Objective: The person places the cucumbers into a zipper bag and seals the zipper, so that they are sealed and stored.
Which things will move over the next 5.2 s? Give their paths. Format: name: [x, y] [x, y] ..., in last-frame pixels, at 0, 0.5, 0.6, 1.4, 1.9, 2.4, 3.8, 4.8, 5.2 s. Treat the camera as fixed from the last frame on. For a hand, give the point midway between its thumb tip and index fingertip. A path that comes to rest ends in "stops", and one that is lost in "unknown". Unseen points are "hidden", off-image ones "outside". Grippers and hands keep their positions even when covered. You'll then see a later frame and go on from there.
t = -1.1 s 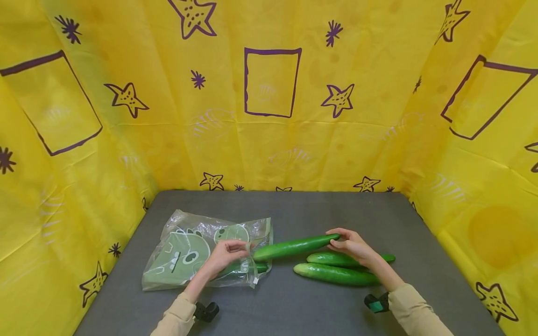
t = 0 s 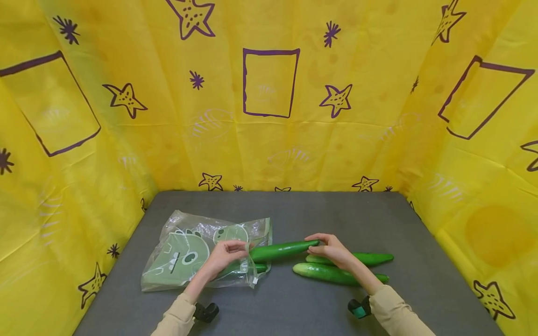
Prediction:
green cucumber: [276, 251] [267, 253] [265, 254] [251, 255] [238, 253] [233, 252] stops
right hand: [305, 247] [294, 253] [292, 253] [271, 258] [260, 261] [254, 262] [258, 259] [275, 259] [282, 252]

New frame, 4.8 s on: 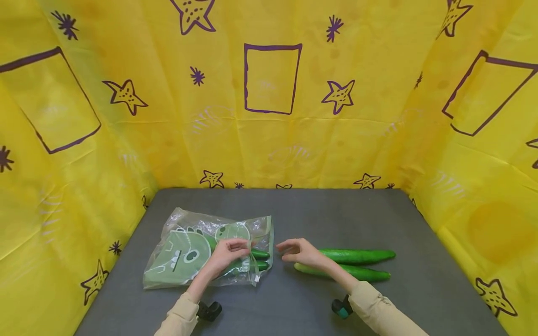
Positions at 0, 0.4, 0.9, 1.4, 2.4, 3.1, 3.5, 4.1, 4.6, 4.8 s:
right hand: [276, 256] [284, 250] [299, 250] [318, 246] [368, 240] [384, 249] [383, 255] stops

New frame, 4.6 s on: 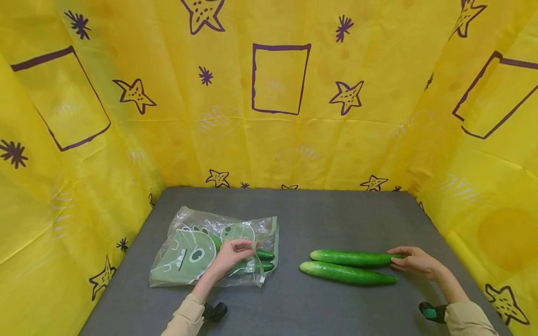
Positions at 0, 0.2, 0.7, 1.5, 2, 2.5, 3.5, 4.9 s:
green cucumber: [356, 259] [355, 257] [356, 257] [352, 244] [344, 239] [333, 238] [314, 242] [296, 247]
right hand: [389, 262] [387, 262] [391, 258] [391, 245] [383, 239] [371, 237] [346, 239] [325, 243]

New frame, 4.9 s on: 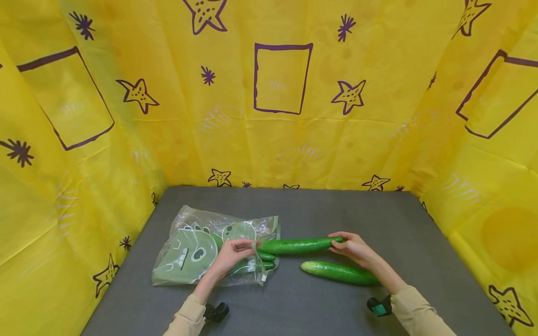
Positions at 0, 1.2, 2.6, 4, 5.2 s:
green cucumber: [298, 246] [275, 244] [246, 240] [238, 235] [237, 234]
right hand: [327, 243] [303, 246] [271, 245] [266, 245] [284, 239]

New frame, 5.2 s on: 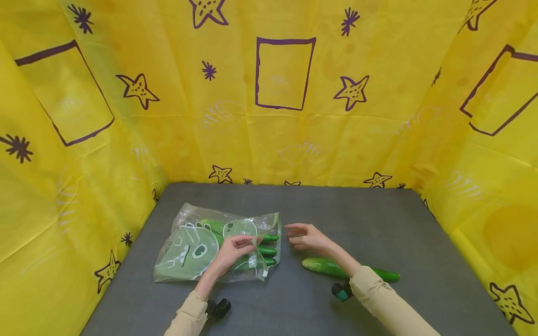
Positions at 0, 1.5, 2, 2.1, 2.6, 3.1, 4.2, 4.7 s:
right hand: [285, 236] [336, 250] [366, 256] [373, 258] [388, 267] [384, 274] [383, 264] [382, 264]

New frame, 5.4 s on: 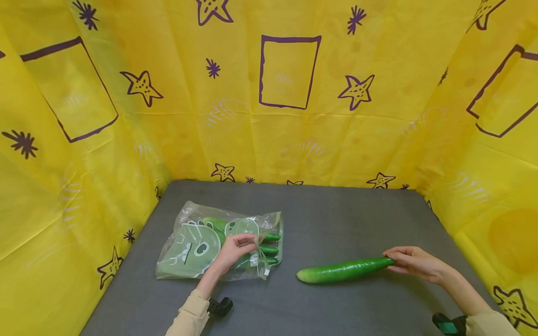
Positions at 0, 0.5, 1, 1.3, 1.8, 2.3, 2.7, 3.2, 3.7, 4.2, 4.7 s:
green cucumber: [347, 271] [347, 253] [339, 245] [333, 241] [317, 234] [303, 231] [291, 230] [273, 227] [260, 224] [253, 223] [246, 222]
right hand: [387, 258] [387, 256] [379, 247] [372, 242] [353, 235] [340, 230] [329, 227] [309, 228] [297, 229] [284, 232] [273, 233]

